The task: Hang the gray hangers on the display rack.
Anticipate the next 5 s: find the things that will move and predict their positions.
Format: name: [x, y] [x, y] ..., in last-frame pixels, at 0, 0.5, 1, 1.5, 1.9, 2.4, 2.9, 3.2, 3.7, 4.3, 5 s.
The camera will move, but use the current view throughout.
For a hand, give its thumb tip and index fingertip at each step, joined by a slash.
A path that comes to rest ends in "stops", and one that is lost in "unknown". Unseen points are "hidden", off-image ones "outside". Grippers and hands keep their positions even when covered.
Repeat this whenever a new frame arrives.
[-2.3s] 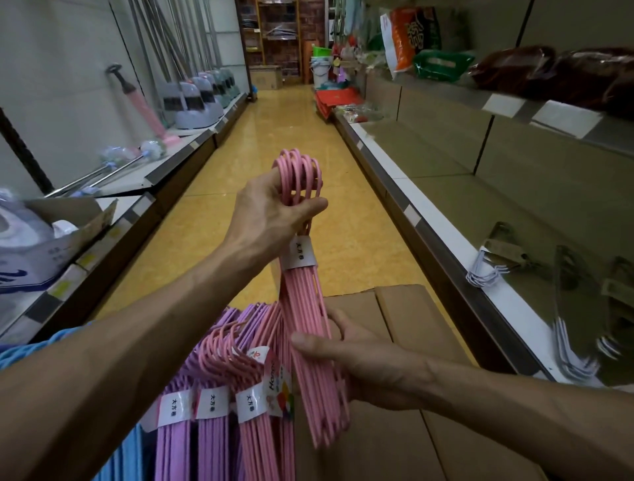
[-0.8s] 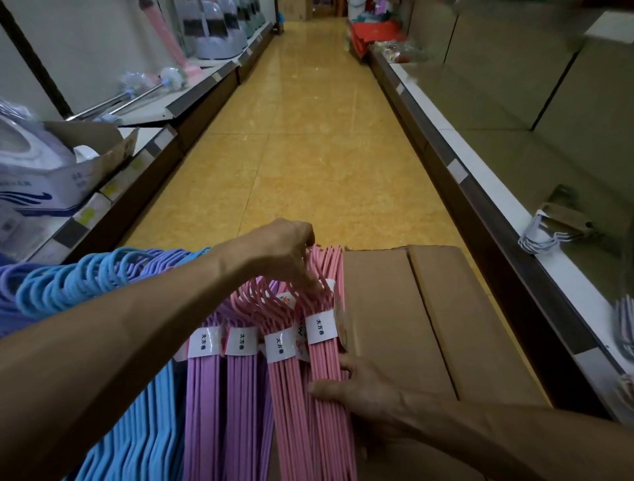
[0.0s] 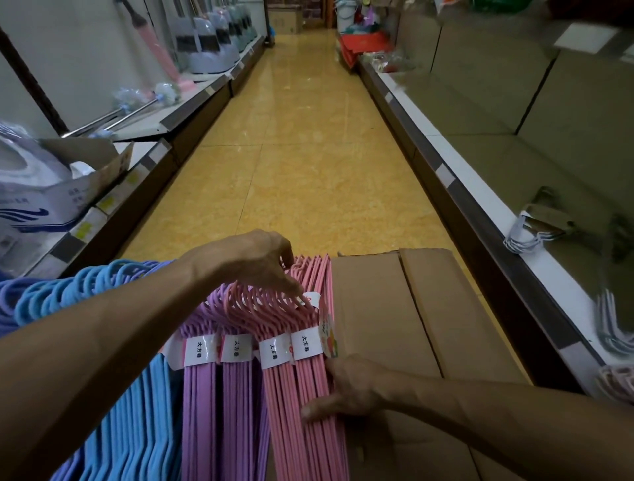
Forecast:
pale pink wire hanger bundle: [616, 385] [616, 385] [616, 385] [616, 385] outside outside outside [533, 276] [412, 272] [390, 257] [413, 334]
left hand: [305, 288]/[294, 263] [398, 232]/[401, 233] [581, 157]/[592, 160] outside outside outside outside [547, 273]/[490, 271] [391, 264]/[389, 256] [373, 256]/[370, 273] [371, 240]/[357, 241]
right hand: [298, 407]/[298, 378] [405, 360]/[403, 349] [548, 319]/[538, 314] outside outside outside outside [597, 244]/[585, 245] [456, 223]/[451, 232] [476, 173]/[462, 183] [429, 220]/[420, 229]

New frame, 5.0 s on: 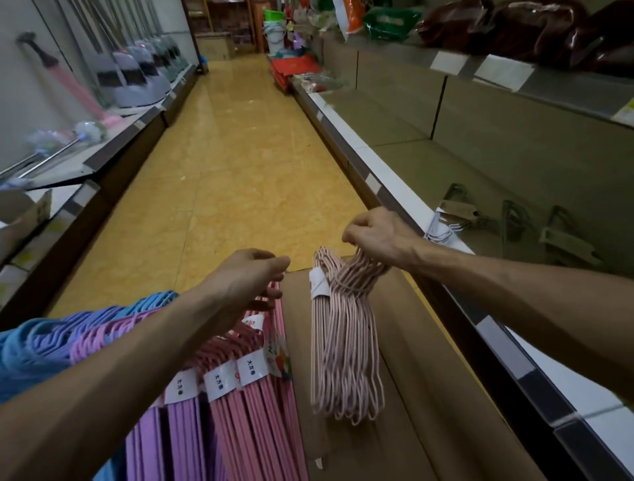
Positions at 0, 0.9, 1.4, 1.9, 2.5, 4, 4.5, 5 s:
pale pink wire hanger bundle: [345, 337] [307, 353] [307, 356] [297, 365] [307, 357] stops
gray hanger bundle with label: [570, 243] [570, 243] [570, 243] [570, 243] [570, 243] [549, 236] [422, 238] [367, 248]
left hand: [290, 257]/[282, 260] [265, 262]/[273, 255] [278, 314]/[279, 272] [262, 320]/[266, 287] [323, 262]/[323, 260] [478, 245]/[480, 240] [379, 185]/[365, 199] [301, 203]/[310, 207]
right hand: [346, 230]/[342, 238] [270, 285]/[288, 263] [310, 306]/[294, 321] [295, 313]/[278, 330] [357, 308]/[357, 312] [574, 252]/[568, 262] [458, 258]/[444, 257] [413, 262]/[396, 266]

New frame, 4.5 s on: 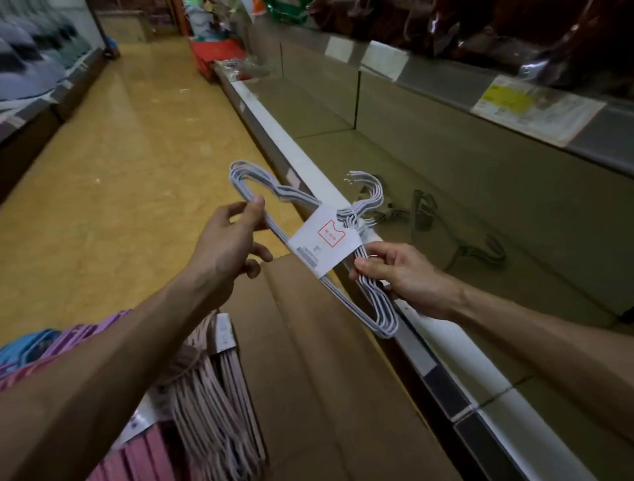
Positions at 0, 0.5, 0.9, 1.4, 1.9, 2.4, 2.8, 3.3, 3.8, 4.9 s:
gray hanger bundle with label: [322, 243] [256, 262] [240, 282] [274, 344] [237, 379] [243, 379] stops
gray hanger bundle without label: [436, 238] [436, 238] [436, 238] [436, 238] [436, 238] [436, 238] [436, 238] [436, 238] [438, 247] [267, 279]
left hand: [259, 192]/[255, 206] [171, 218]/[184, 222] [166, 229]/[160, 221] [177, 258]/[190, 254] [193, 318]/[192, 320] [215, 289]/[223, 285] [286, 249]/[299, 250] [372, 240]/[385, 236] [360, 241]/[372, 240] [216, 232]/[220, 246]
right hand: [356, 262]/[345, 261] [297, 278]/[279, 284] [264, 307]/[256, 312] [271, 370]/[266, 360] [236, 398]/[239, 391] [262, 370]/[264, 367] [386, 283]/[384, 293] [442, 253]/[453, 269] [454, 255]/[450, 262] [287, 276]/[275, 275]

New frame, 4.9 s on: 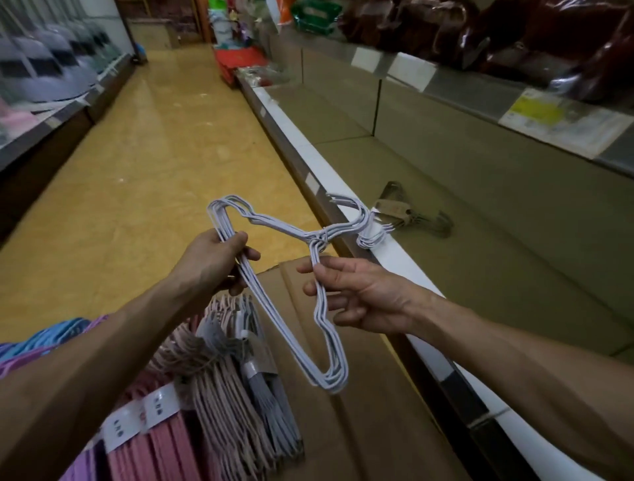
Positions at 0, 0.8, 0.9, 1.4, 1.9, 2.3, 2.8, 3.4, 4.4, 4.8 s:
gray hanger bundle without label: [292, 278] [291, 352] [286, 353] [278, 363] [282, 370] stops
gray hanger bundle with label: [388, 212] [388, 212] [388, 212] [388, 212] [388, 212] [388, 212] [391, 214] [349, 233] [305, 346] [286, 352]
left hand: [244, 231]/[247, 244] [217, 266]/[223, 266] [219, 271]/[225, 270] [245, 308]/[247, 299] [296, 266]/[301, 268] [340, 233]/[349, 232] [339, 229]/[346, 223] [320, 210]/[330, 205] [288, 277]/[277, 273] [255, 300]/[249, 288]
right hand: [313, 275]/[301, 274] [284, 356]/[285, 324] [279, 360]/[280, 332] [268, 368]/[270, 347] [356, 303]/[351, 304] [391, 232]/[388, 248] [385, 228]/[378, 236] [366, 256]/[363, 261] [315, 375]/[309, 360] [308, 383]/[298, 370]

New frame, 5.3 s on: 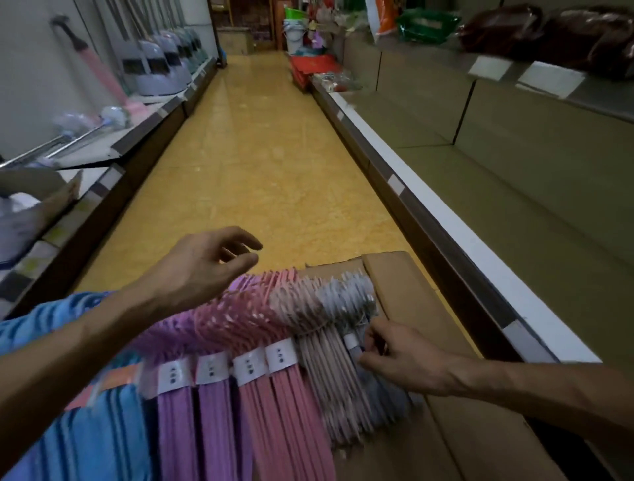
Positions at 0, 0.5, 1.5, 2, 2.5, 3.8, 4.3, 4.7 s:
gray hanger bundle with label: [357, 349] [357, 349] [361, 352] [359, 343] [376, 334] [321, 250] [249, 141] hidden
gray hanger bundle without label: [374, 349] [374, 349] [375, 344] [372, 337] [387, 328] [324, 252] [254, 144] hidden
gray hanger bundle with label: [381, 332] [381, 332] [390, 338] [387, 330] [399, 323] [330, 253] [254, 123] hidden
left hand: [258, 256]/[265, 249] [138, 248]/[152, 236] [360, 294]/[361, 272] [366, 282]/[367, 265] [388, 275]/[389, 259] [282, 208]/[279, 193] [167, 54]/[162, 47] unknown
right hand: [354, 353]/[366, 352] [242, 408]/[260, 402] [372, 358]/[398, 317] [356, 366]/[394, 323] [370, 349]/[406, 323] [347, 281]/[342, 254] [294, 144]/[278, 113] unknown

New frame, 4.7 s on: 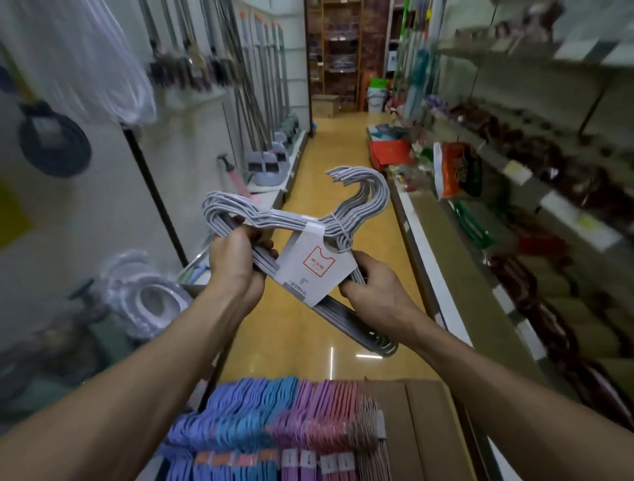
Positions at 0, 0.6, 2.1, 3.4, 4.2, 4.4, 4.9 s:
left hand: [260, 233]/[260, 221] outside unknown
right hand: [339, 279]/[329, 258] outside unknown

